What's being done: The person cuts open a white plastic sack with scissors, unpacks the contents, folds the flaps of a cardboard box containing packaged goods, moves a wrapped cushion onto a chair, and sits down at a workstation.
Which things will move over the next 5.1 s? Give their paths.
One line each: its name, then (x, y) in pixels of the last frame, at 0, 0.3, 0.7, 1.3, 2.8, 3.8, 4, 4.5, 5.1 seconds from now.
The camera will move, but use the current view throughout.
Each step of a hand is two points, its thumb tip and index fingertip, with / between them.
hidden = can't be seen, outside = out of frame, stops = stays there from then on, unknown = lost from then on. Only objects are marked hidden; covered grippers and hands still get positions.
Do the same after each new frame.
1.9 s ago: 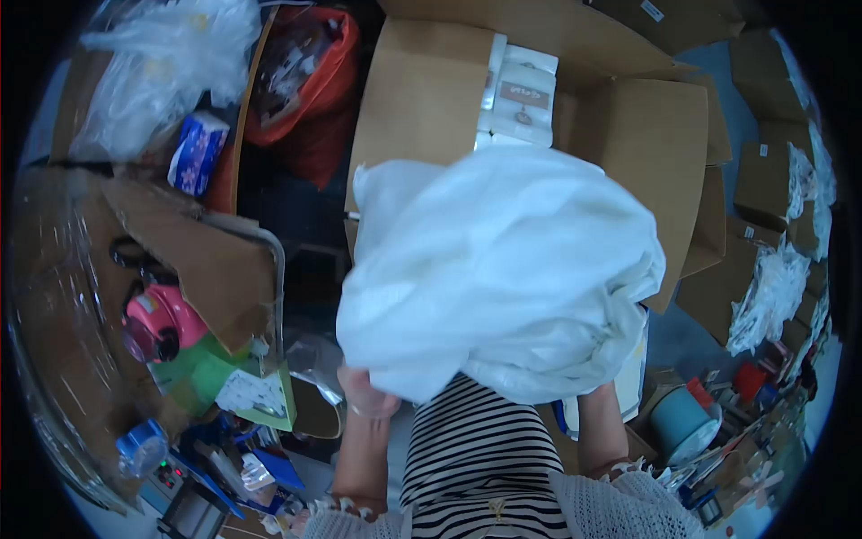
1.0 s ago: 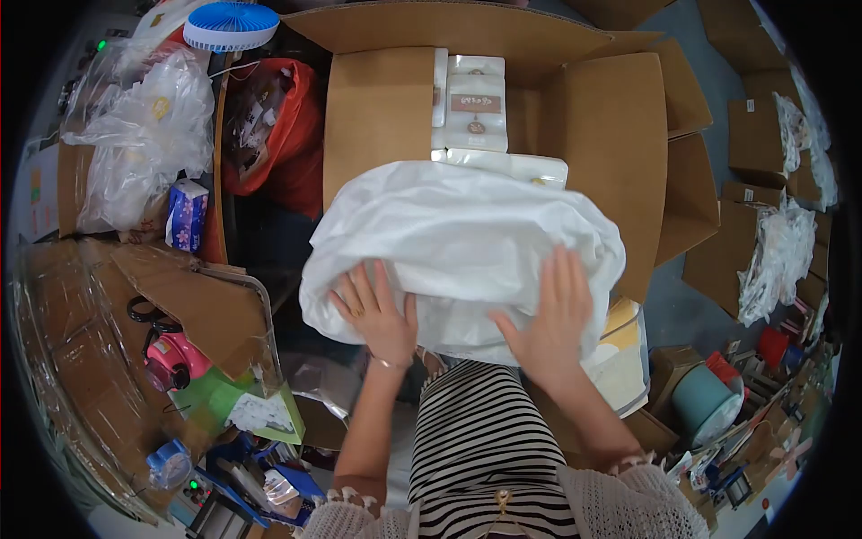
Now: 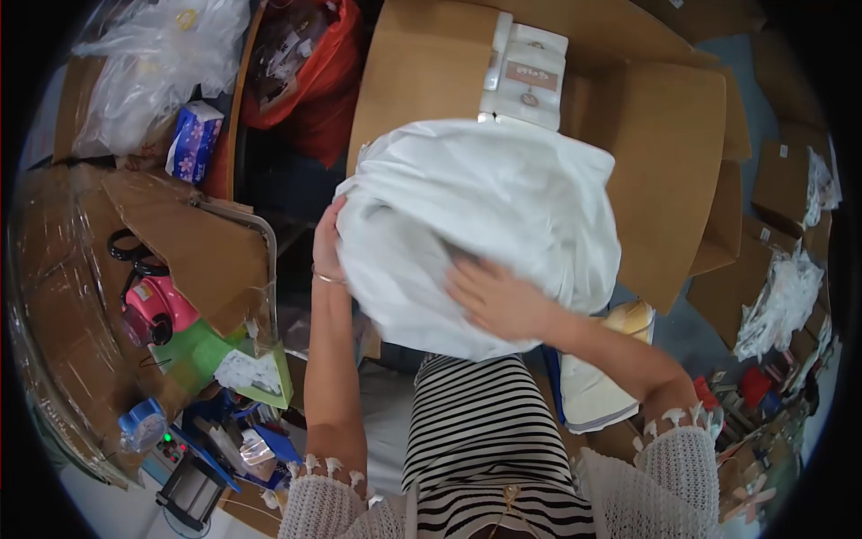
white plastic sack of pouches: (478, 236) (469, 240) (481, 215) (466, 237) (492, 236) (500, 260) (508, 260) (518, 274) (499, 251)
left hand: (343, 199)/(369, 187) (336, 199)/(336, 198) (381, 216)/(374, 200) (348, 253)/(361, 238) (459, 202)/(448, 159) (586, 239)/(597, 232) (592, 229)/(587, 224) (608, 277)/(592, 265) (592, 270)/(611, 243)
right hand: (486, 318)/(467, 292) (508, 352)/(494, 322) (513, 180)/(542, 137) (501, 151)/(498, 154) (546, 289)/(597, 256) (592, 308)/(585, 292) (607, 308)/(605, 301) (595, 303)/(598, 298) (606, 284)/(596, 288)

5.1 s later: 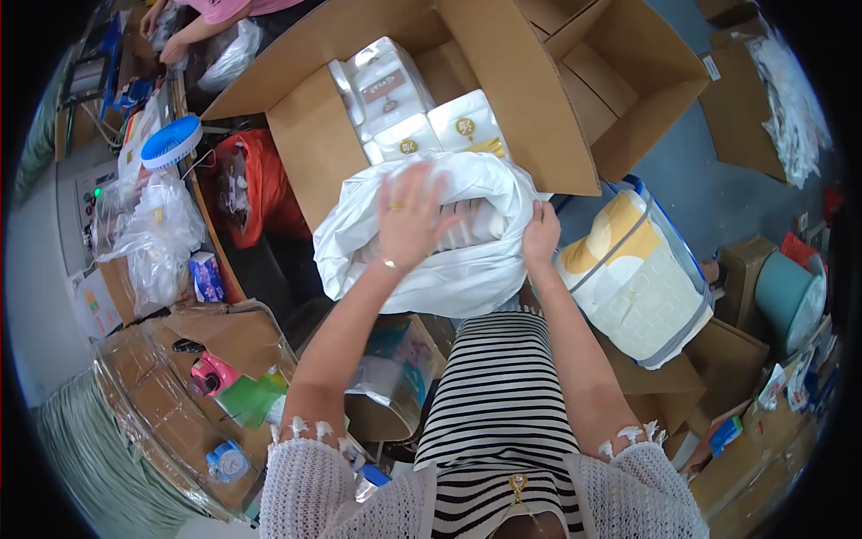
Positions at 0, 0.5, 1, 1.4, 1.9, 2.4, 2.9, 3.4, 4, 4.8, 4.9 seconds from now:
white plastic sack of pouches: (428, 236) (430, 237) (409, 194) stops
blue stool with yellow and white cushion: (636, 276) (636, 276) (636, 276) (636, 276) (636, 276) (636, 276) (636, 276) (630, 285) (613, 304) (567, 369) (561, 375)
large open cardboard box of packaged goods: (404, 115) (404, 115) (404, 115) (404, 115) (453, 200) (450, 185) (454, 277) stops
left hand: (450, 207)/(438, 174) (361, 191)/(360, 197) (473, 341)/(462, 320) (510, 415)/(501, 401) (525, 445)/(515, 433) (524, 441)/(514, 430) (547, 434)/(539, 425) (611, 348)/(596, 333) (578, 339)/(578, 331) (552, 421)/(555, 404) (540, 421)/(546, 403)
right hand: (536, 203)/(533, 212) (522, 185)/(521, 195) (544, 224)/(541, 217) (492, 332)/(483, 319) (435, 274)/(425, 256) (467, 233)/(455, 224) (536, 368)/(527, 360) (688, 252)/(692, 249) (683, 273)/(678, 274) (625, 310)/(626, 309) (610, 318)/(612, 315)

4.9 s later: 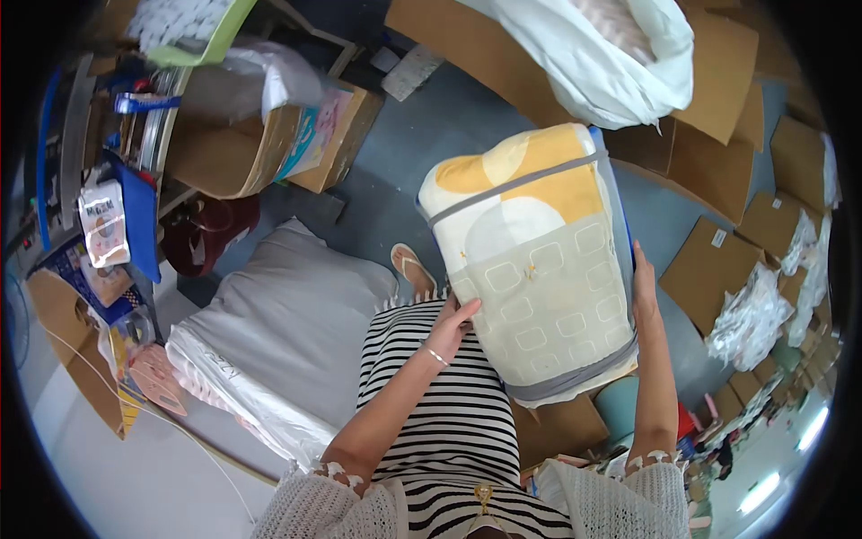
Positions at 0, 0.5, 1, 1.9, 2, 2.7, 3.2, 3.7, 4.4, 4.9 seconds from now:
blue stool with yellow and white cushion: (532, 263) (452, 208) (410, 215) (400, 178) (402, 183) (402, 198) (404, 187) (388, 193) (338, 181) (338, 181)
large open cardboard box of packaged goods: (566, 61) (566, 61) (566, 61) (566, 61) (566, 61) (566, 61) outside outside outside outside
left hand: (475, 301)/(474, 289) (366, 243)/(375, 232) (348, 191)/(326, 168) (332, 231)/(296, 247) (345, 257)/(334, 276) (359, 275)/(368, 282) (360, 276)/(362, 288) (360, 279)/(359, 291) (538, 277)/(547, 283) (451, 266)/(494, 215)
right hand: (637, 244)/(620, 251) (570, 185)/(548, 189) (489, 254)/(472, 240) (561, 141)/(566, 139) (540, 120)/(544, 123) (518, 124)/(525, 130) (510, 80)/(511, 89) (526, 43)/(531, 48) (490, 86)/(494, 78) outside

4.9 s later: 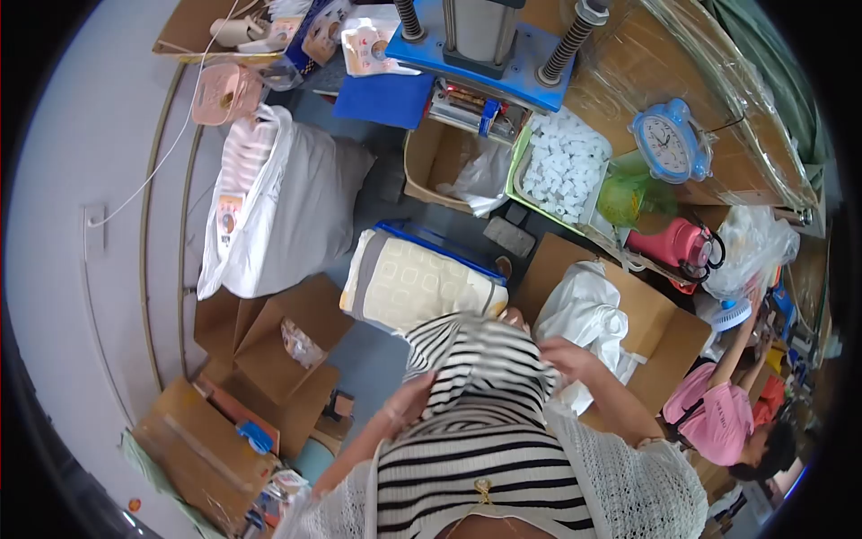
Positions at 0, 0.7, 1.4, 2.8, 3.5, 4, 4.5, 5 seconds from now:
left hand: (431, 369)/(447, 372) (516, 358)/(505, 357) (507, 309)/(491, 306) (425, 233)/(423, 232) (437, 201)/(442, 188) (438, 197)/(440, 188) (430, 209)/(431, 205) (425, 220)/(427, 218)
right hand: (533, 357)/(523, 355) (515, 191)/(522, 161) unknown

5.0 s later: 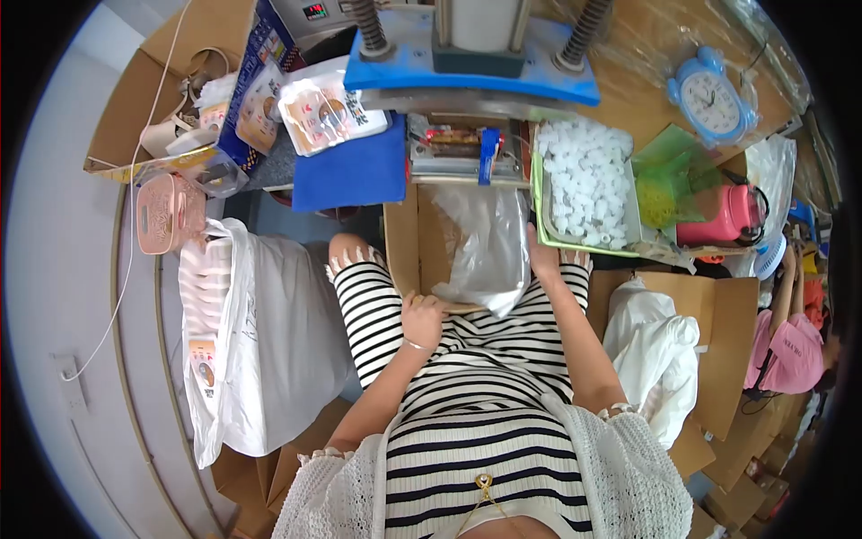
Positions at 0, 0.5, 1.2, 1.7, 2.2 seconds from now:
left hand: (445, 311)/(446, 308) (355, 331)/(365, 331) (373, 332)/(380, 337) (415, 275)/(410, 258) (490, 343)/(491, 229)
right hand: (529, 229)/(536, 221) (578, 300)/(569, 302) (594, 304)/(591, 303) (539, 216)/(544, 208) (530, 228)/(537, 220)

